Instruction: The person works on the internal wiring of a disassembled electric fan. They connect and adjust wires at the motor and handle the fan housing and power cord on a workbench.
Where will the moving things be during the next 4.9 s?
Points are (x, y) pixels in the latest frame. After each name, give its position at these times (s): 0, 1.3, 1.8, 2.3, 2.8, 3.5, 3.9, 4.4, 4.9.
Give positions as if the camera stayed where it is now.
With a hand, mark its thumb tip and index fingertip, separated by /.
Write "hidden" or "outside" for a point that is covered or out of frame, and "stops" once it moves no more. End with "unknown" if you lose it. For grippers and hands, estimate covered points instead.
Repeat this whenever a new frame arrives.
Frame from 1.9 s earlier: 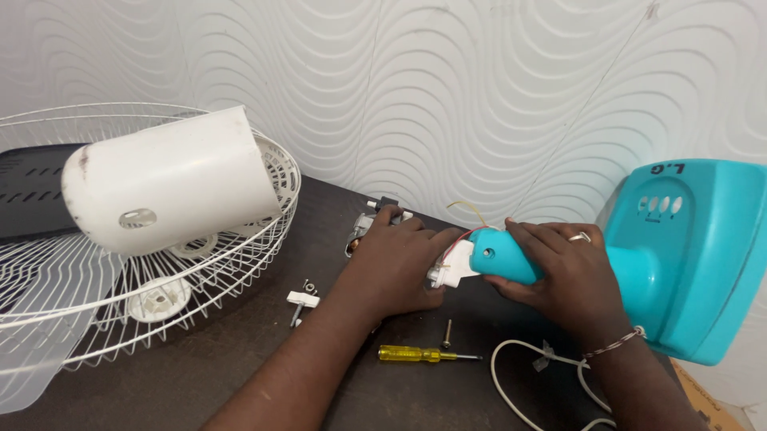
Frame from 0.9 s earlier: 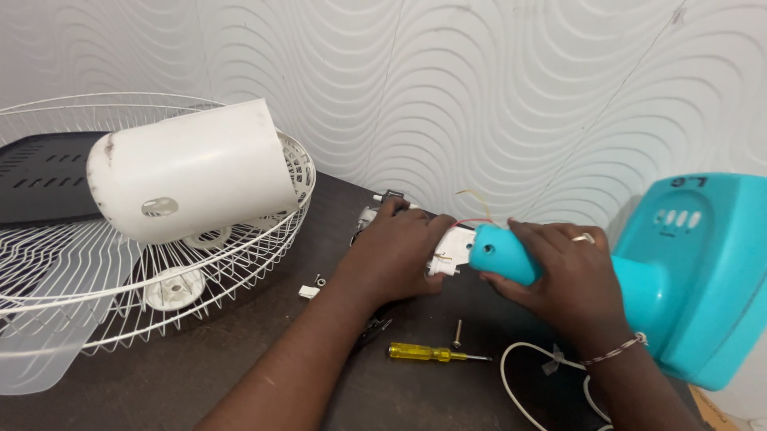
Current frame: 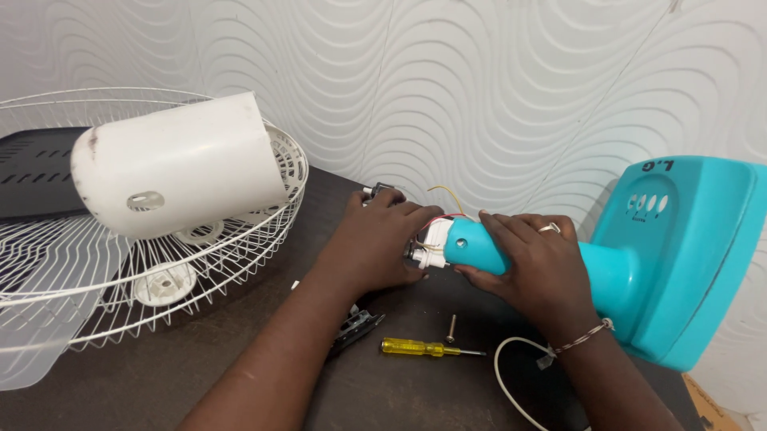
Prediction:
long metal bolt: (452, 328) (452, 328) (452, 328) (450, 326) (469, 249) (455, 258) (457, 254) (449, 260) (446, 265)
right hand: (465, 274)/(483, 214) (465, 271)/(481, 209) (476, 306)/(471, 294) (458, 342)/(451, 329) (484, 257)/(481, 250) (464, 264)/(472, 253) (474, 250)/(475, 250) (459, 256)/(474, 215) (465, 261)/(463, 226)

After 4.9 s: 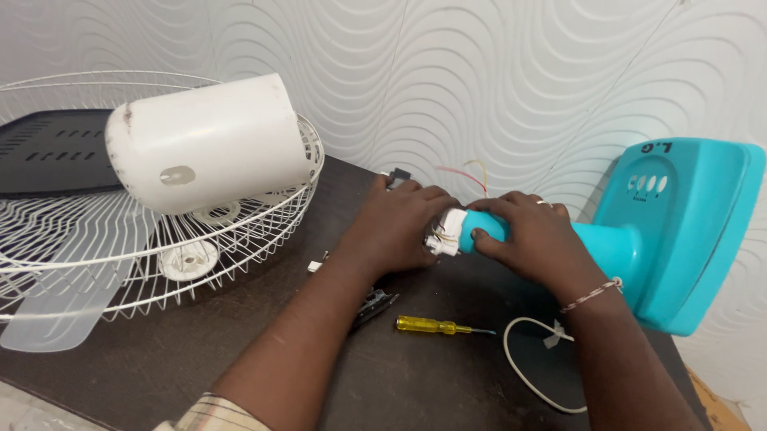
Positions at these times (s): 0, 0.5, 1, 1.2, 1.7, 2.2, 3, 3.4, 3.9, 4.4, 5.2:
red and yellow wires: (473, 176) (473, 176) (473, 176) (473, 176) (464, 183) (465, 183) (481, 180) (467, 183) (464, 182) (472, 198) (474, 205)
left hand: (432, 258)/(452, 208) (434, 256)/(450, 204) (432, 268)/(452, 204) (425, 255)/(452, 202) (440, 198)/(440, 191) (448, 200)/(456, 196) (459, 202)/(453, 195) (463, 201)/(460, 191) (453, 192)/(449, 171) (456, 193)/(452, 182) (459, 203)/(458, 196)
right hand: (476, 242)/(474, 208) (503, 219)/(498, 194) (467, 258)/(482, 203) (463, 257)/(481, 206) (459, 263)/(478, 209) (454, 240)/(466, 206) (482, 201)/(490, 193) (468, 207)/(475, 202) (471, 209)/(476, 189) (477, 207)/(483, 198) (470, 199)/(475, 199)

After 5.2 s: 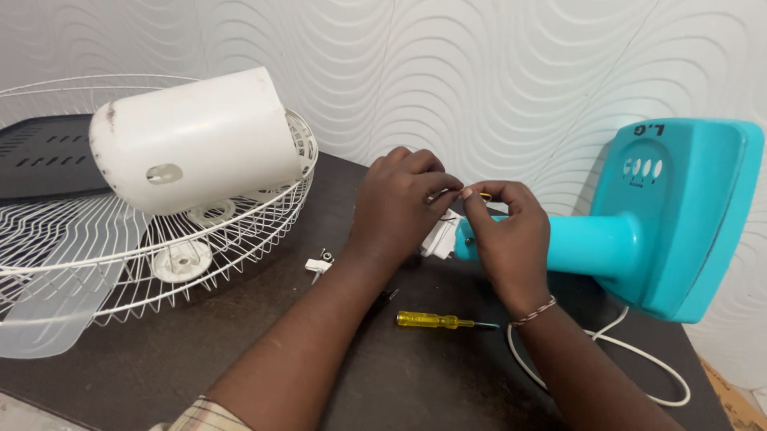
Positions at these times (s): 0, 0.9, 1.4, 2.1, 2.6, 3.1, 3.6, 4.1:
red and yellow wires: (470, 194) (469, 204) (470, 211) (467, 202) (455, 201) (457, 206) (448, 214) (448, 213)
left hand: (456, 195)/(455, 189) (460, 204)/(457, 200) (459, 210)/(461, 196) (454, 192)/(456, 188) (451, 197)/(444, 192) (451, 202)/(438, 197) (441, 203)/(427, 222) (438, 197)/(433, 216)
right hand: (468, 192)/(473, 192) (464, 209)/(475, 203) (463, 215)/(469, 208) (457, 204)/(465, 196) (452, 207)/(456, 197) (452, 215)/(458, 206) (446, 220)/(455, 213) (447, 220)/(456, 213)

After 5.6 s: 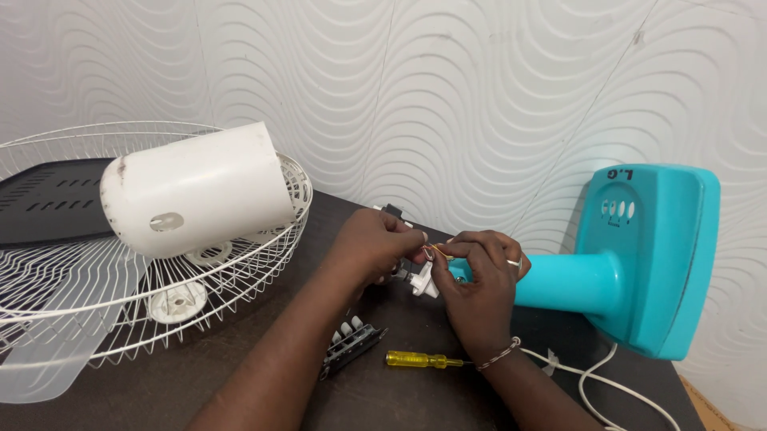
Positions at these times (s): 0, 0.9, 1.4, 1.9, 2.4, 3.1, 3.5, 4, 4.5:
red and yellow wires: (433, 251) (438, 250) (441, 252) (439, 248) (450, 254) (447, 253) (440, 254) (442, 247) (443, 243)
left hand: (419, 238)/(415, 248) (432, 256)/(429, 243) (432, 243)/(425, 245) (431, 254)/(426, 249) (436, 238)/(432, 237) (425, 282)/(430, 265) (408, 265)/(412, 259) (413, 250)/(410, 242) (430, 243)/(424, 237)
right hand: (432, 258)/(442, 253) (434, 257)/(443, 250) (437, 258)/(446, 252) (436, 259)/(443, 252) (453, 264)/(459, 235) (486, 273)/(472, 269) (475, 272)/(465, 267) (489, 253)/(477, 250) (439, 251)/(440, 234)

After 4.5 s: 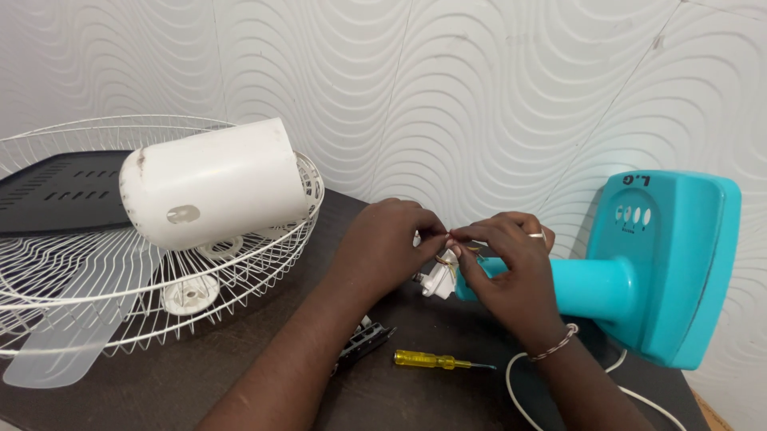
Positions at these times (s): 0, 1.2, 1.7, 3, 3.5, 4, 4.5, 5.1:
left hand: (445, 243)/(438, 237) (446, 243)/(438, 241) (444, 241)/(441, 237) (445, 238)/(441, 236) (442, 230)/(439, 227) (443, 232)/(442, 237) (446, 238)/(440, 216) (439, 236)/(446, 238)

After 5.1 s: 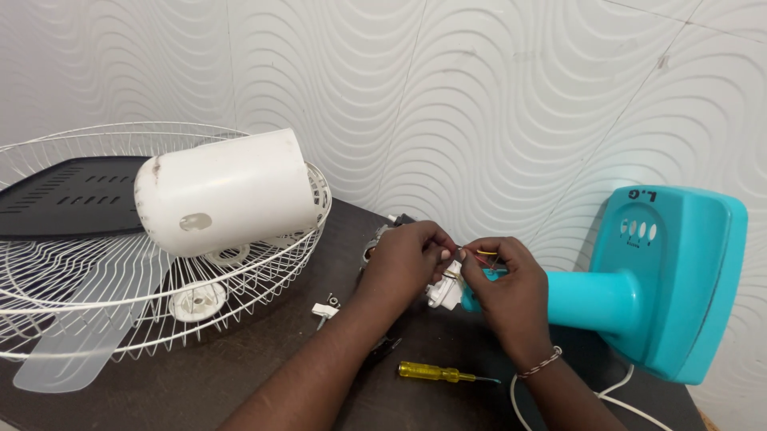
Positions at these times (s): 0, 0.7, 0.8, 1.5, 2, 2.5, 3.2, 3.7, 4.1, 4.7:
red and yellow wires: (469, 250) (472, 251) (472, 251) (468, 260) (467, 258) (465, 259) (467, 260) (466, 267) stops
left hand: (443, 248)/(450, 251) (452, 256)/(449, 252) (452, 258)/(446, 255) (458, 262)/(458, 256) (452, 258)/(454, 256) (451, 265)/(448, 259) (454, 265)/(449, 258) (453, 266)/(451, 259) (458, 270)/(452, 258) (459, 268)/(453, 257)
right hand: (463, 256)/(471, 250) (478, 257)/(475, 246) (468, 261)/(472, 247) (464, 269)/(472, 261) (464, 267)/(470, 257) (466, 268)/(469, 262) (469, 265)/(471, 260) (466, 267)/(468, 262) stops

